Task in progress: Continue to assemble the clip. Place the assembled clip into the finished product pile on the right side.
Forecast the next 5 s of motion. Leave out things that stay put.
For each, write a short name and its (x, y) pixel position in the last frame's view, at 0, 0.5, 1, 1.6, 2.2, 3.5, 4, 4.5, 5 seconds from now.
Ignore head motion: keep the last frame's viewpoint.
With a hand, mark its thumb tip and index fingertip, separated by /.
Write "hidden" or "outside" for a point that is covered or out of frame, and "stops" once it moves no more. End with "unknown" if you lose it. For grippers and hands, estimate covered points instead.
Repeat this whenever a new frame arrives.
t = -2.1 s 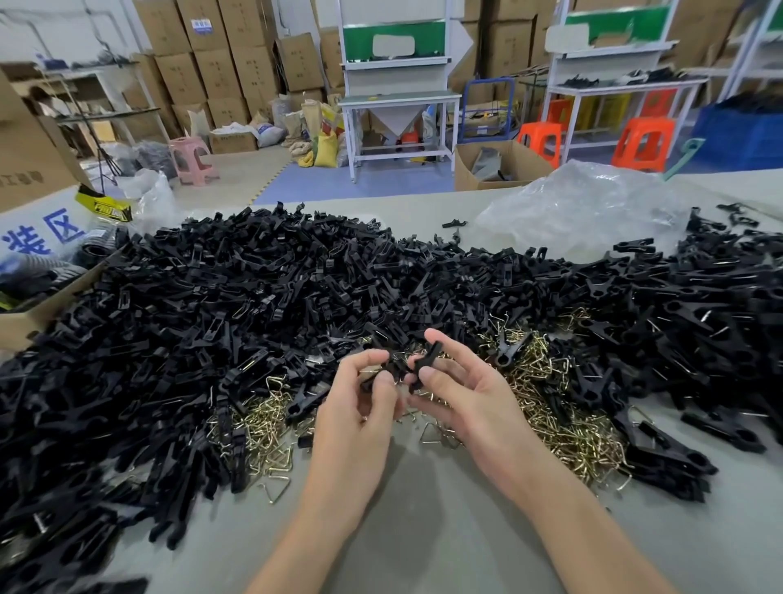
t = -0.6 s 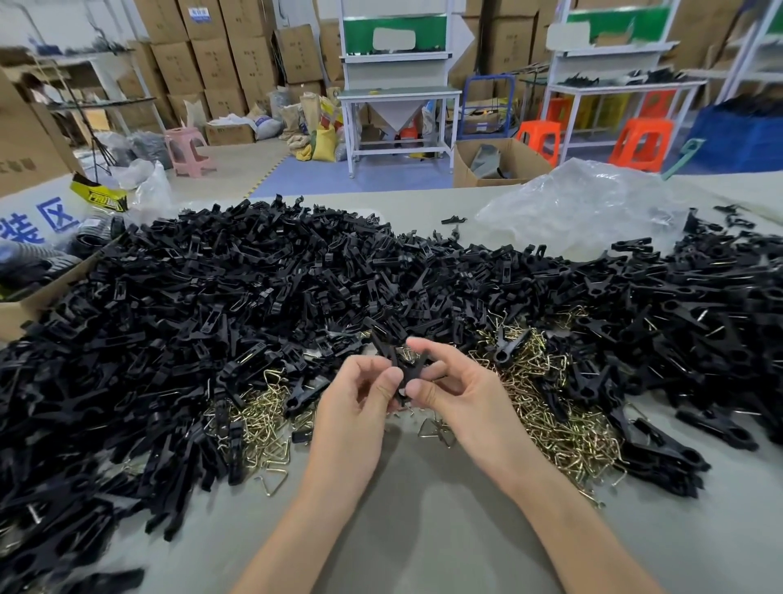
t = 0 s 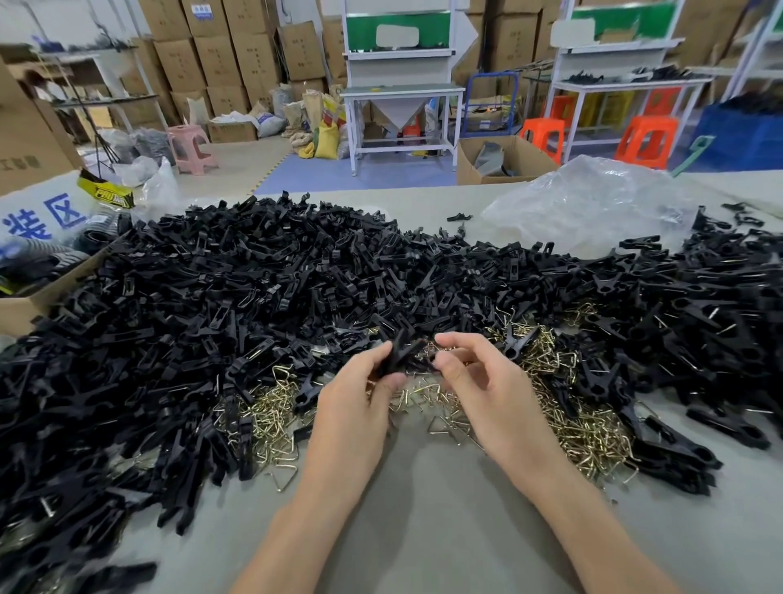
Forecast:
black plastic clip: (401, 353) (400, 356) (418, 367) (441, 377) (462, 409) hidden hidden hidden hidden
left hand: (397, 374)/(392, 339) (394, 373)/(391, 339) (406, 381)/(417, 346) (422, 395)/(451, 355) (441, 420)/(464, 346) (348, 371)/(335, 349) (247, 364)/(223, 349) (282, 353)/(282, 339) (251, 334)/(242, 316)
right hand: (435, 358)/(430, 342) (420, 402)/(426, 389) (442, 349)/(443, 367) (437, 373)/(413, 347) (445, 373)/(393, 357) (490, 321)/(486, 295) (445, 373)/(419, 356) (443, 377)/(416, 364) (445, 378)/(415, 368)

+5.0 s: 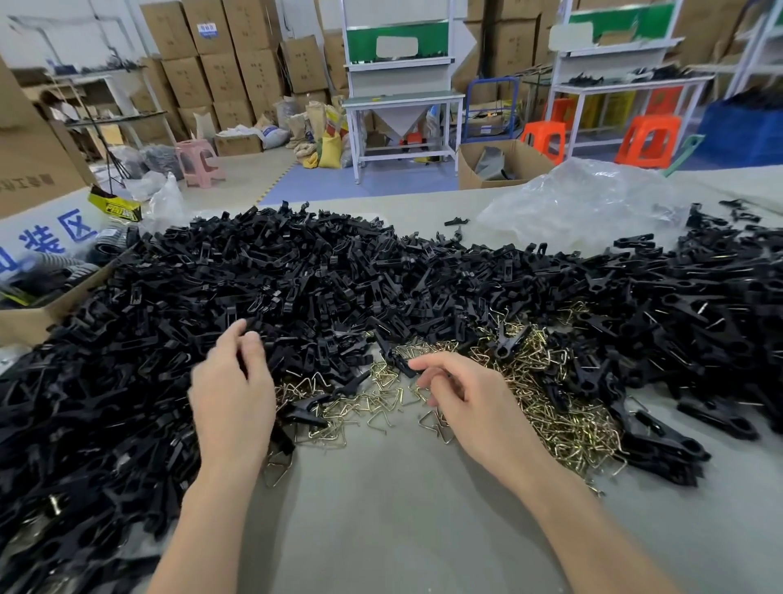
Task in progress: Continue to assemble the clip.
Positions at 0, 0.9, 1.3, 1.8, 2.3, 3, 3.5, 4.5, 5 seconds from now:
black plastic clip: hidden hidden (329, 323) (399, 366) (374, 361) (402, 362) (404, 363) (393, 357) (407, 362)
left hand: (251, 338)/(243, 321) (245, 354)/(259, 346) (316, 335)/(333, 323) (380, 374)/(401, 368) (374, 355)/(383, 346) (401, 368)/(387, 329) (397, 367)/(405, 350) (387, 369)/(394, 340) (400, 379)/(402, 347)
right hand: (437, 377)/(408, 367) (433, 380)/(404, 377) (436, 373)/(408, 355) (409, 386)/(411, 339) (400, 400)/(390, 378) (417, 368)/(408, 332) (405, 373)/(406, 340) (448, 367)/(441, 355) (439, 391)/(433, 380)

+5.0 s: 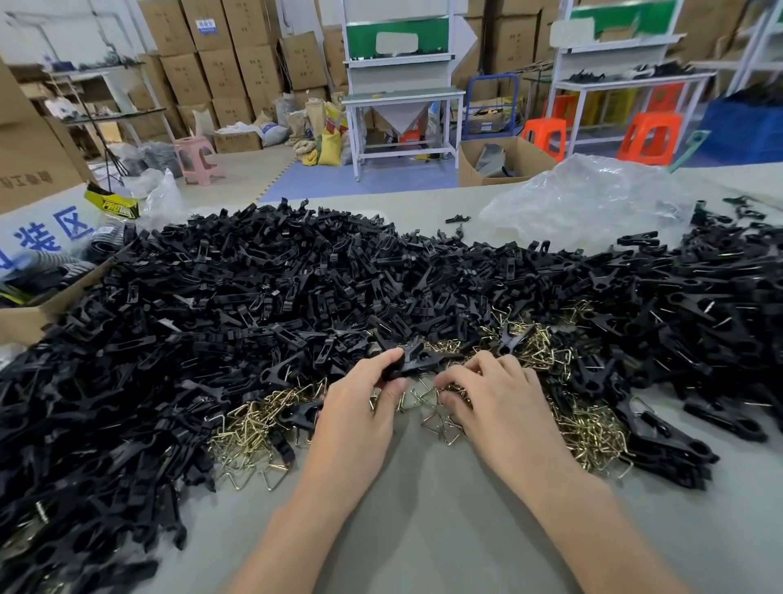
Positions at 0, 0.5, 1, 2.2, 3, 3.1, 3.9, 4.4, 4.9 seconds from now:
black plastic clip: (409, 361) (412, 366) (410, 363) (419, 365) (425, 369) (429, 378) (446, 396) (453, 405) (428, 367)
left hand: (401, 379)/(403, 346) (401, 380)/(405, 348) (393, 379)/(401, 347) (408, 382)/(413, 344) (403, 385)/(425, 355) (417, 391)/(436, 360) (423, 404)/(457, 358) (429, 414)/(470, 361) (411, 390)/(437, 357)
right hand: (441, 391)/(435, 380) (436, 393)/(435, 380) (442, 364)/(447, 370) (440, 349)/(432, 356) (433, 355)/(413, 325) (435, 356)/(403, 326) (434, 380)/(423, 347) (444, 387)/(432, 357) (406, 373)/(396, 347)

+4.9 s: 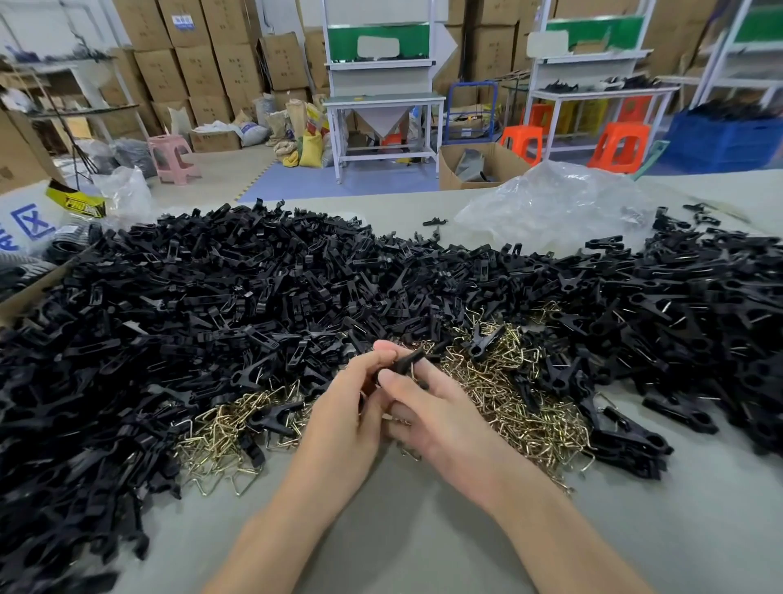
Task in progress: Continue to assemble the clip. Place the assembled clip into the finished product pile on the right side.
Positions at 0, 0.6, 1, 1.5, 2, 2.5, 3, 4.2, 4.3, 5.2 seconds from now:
black plastic clip: hidden hidden (305, 364) (375, 360) (307, 356) (321, 344) (399, 356) (390, 371) (390, 370) (385, 365)
left hand: (382, 390)/(407, 356) (365, 392)/(385, 353) (283, 349)/(306, 321) (372, 368)/(381, 356) (306, 352)/(319, 336) (327, 349)/(327, 323) (392, 377)/(397, 349) (379, 370)/(385, 358) (378, 368)/(384, 357) (399, 383)/(388, 357)
right hand: (377, 372)/(367, 347) (614, 181)/(576, 228) (329, 395)/(331, 361) (382, 381)/(371, 348) (365, 353)/(371, 335) (389, 365)/(391, 363) (414, 348)/(395, 332) (399, 359)/(390, 330) stops

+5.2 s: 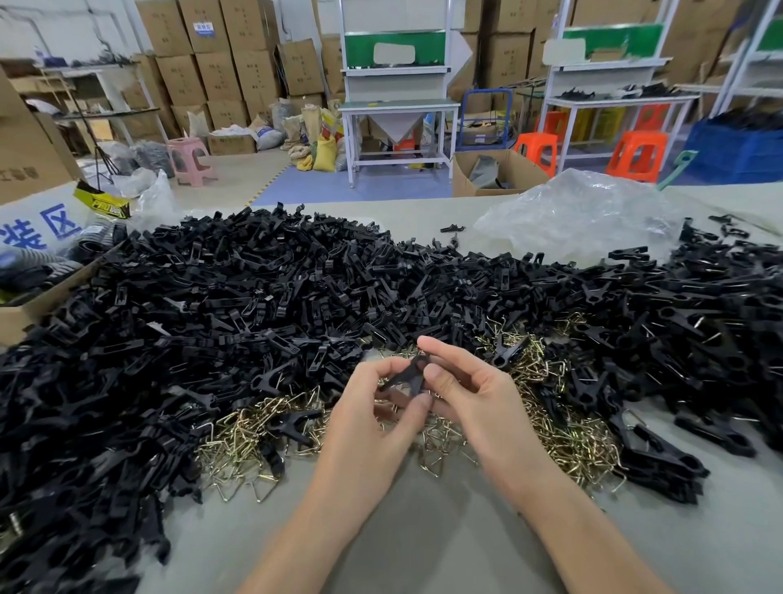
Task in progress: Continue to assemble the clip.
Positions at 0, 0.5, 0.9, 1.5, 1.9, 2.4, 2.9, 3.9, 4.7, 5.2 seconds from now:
black plastic clip: (410, 376) (476, 339) (466, 343) (431, 373) (423, 372) (441, 356) (424, 360) (419, 365) (385, 401) (375, 398)
left hand: (424, 395)/(414, 368) (463, 434)/(444, 395) (454, 427)/(445, 421) (385, 370)/(402, 367) (392, 379)/(402, 366) (390, 370)/(391, 378) (405, 370)/(405, 374) (409, 376)/(414, 381) (404, 370)/(419, 427) (372, 357)/(393, 442)
right hand: (427, 368)/(418, 339) (501, 328)/(489, 320) (491, 331)/(481, 322) (445, 356)/(429, 349) (436, 357)/(422, 346) (462, 348)/(449, 332) (446, 359)/(436, 342) (441, 364)/(431, 353) (395, 374)/(373, 394) (387, 406)/(361, 370)

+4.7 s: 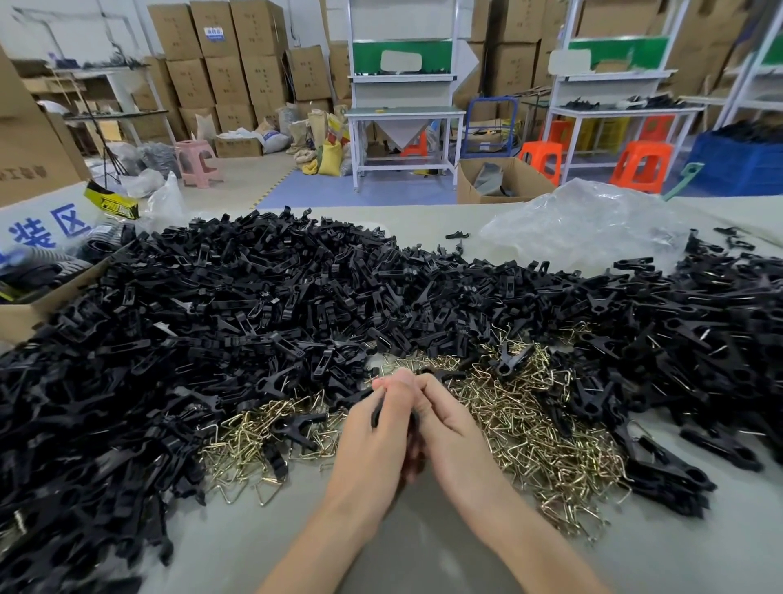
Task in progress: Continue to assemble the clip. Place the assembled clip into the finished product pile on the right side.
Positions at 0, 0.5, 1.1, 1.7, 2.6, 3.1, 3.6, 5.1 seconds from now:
black plastic clip: (391, 407) (382, 403) (410, 377) hidden hidden hidden hidden hidden
black plastic clip: hidden hidden hidden hidden hidden (312, 320) (312, 276) (424, 371)
left hand: (411, 376)/(425, 433) (380, 363)/(398, 448) (379, 363)/(427, 418) (303, 344)/(332, 420) (306, 318)/(277, 298) (300, 319)/(313, 313) (298, 283)/(316, 265) (418, 378)/(431, 358)
right hand: (402, 380)/(379, 399) (393, 412)/(367, 375) (402, 400)/(400, 379) (469, 337)/(465, 309) (458, 354)/(452, 324) (457, 361)/(448, 328) (451, 363)/(435, 334) (426, 378)/(411, 371)

